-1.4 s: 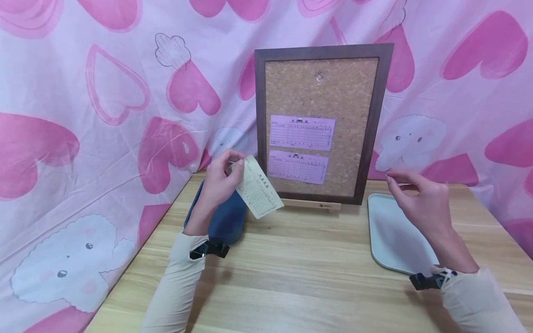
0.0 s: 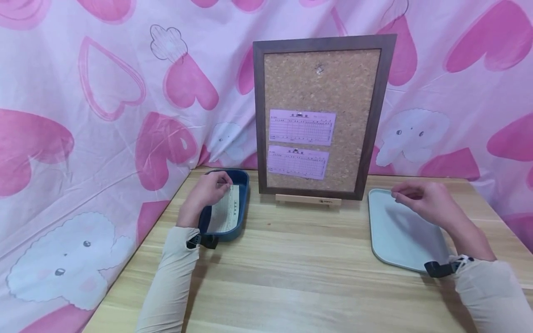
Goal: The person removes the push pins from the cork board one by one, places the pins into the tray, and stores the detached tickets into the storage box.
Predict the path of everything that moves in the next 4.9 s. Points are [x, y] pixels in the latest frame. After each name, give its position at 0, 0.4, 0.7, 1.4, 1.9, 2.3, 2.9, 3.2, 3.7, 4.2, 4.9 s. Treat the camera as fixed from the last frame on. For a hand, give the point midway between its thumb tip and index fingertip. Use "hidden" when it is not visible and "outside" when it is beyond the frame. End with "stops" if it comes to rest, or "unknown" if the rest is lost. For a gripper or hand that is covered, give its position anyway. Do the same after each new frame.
small metal push pin: [392, 194] [392, 201] [394, 204] [395, 213] [395, 214] [395, 215] [395, 215] [395, 215] [395, 215] hidden hidden
left hand: [229, 186] [233, 191] [234, 194] [232, 195] [233, 195] [232, 192] [235, 168] [240, 159] [251, 152] [262, 134] [271, 117]
right hand: [397, 197] [398, 202] [398, 207] [400, 214] [399, 215] [398, 212] [395, 192] [393, 185] [375, 176] [344, 156] [317, 126]

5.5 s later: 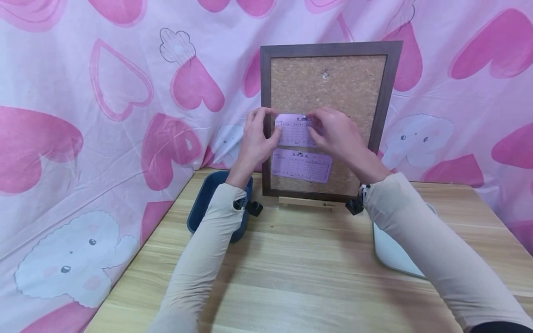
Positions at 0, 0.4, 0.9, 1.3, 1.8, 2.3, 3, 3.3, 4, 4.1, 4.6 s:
small metal push pin: [306, 117] [305, 117] [305, 117] [305, 118] [305, 117] [305, 118] [306, 118] [306, 117] [311, 118] [312, 119] [318, 121]
right hand: [311, 122] [309, 121] [308, 117] [307, 116] [308, 116] [308, 116] [309, 117] [309, 117] [314, 119] [315, 120] [321, 122]

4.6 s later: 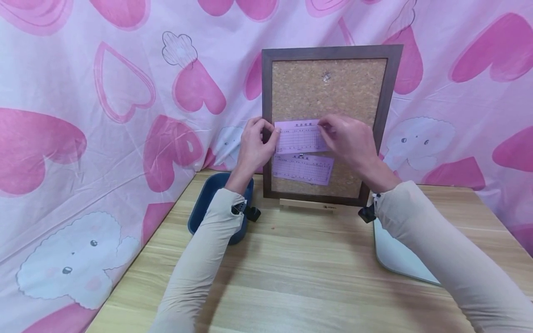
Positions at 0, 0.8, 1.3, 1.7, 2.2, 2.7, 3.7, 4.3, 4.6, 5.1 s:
purple ticket: [304, 136] [300, 139] [296, 141] [291, 146] [281, 150] [271, 166] [228, 207] [226, 207] [225, 213] [227, 213]
small metal push pin: [319, 123] [335, 128] [352, 135] [370, 144] [382, 160] [387, 181] [400, 195] [399, 203] [400, 207] [399, 211]
left hand: [277, 131] [270, 133] [268, 137] [263, 140] [255, 147] [248, 157] [227, 178] [231, 187] [229, 192] [232, 194]
right hand: [322, 125] [339, 128] [357, 136] [375, 145] [389, 161] [394, 182] [404, 196] [402, 204] [404, 209] [404, 214]

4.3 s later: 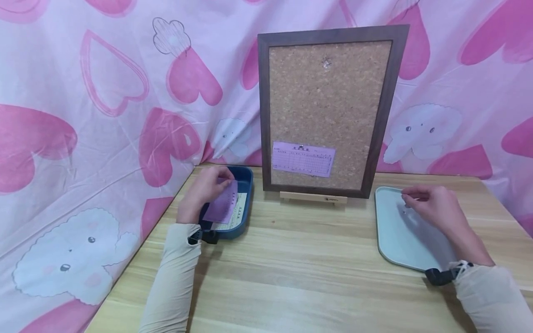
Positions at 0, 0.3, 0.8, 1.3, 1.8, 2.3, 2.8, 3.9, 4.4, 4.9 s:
small metal push pin: [403, 195] [404, 199] [403, 204] [403, 208] stops
left hand: [230, 182] [228, 186] [231, 188] [232, 187] [233, 184] [235, 184] [238, 181] [253, 158] [267, 157] [273, 151]
right hand: [406, 197] [408, 201] [408, 207] [408, 209] [408, 209] [409, 210] [406, 205] [396, 186] [375, 183] [342, 172]

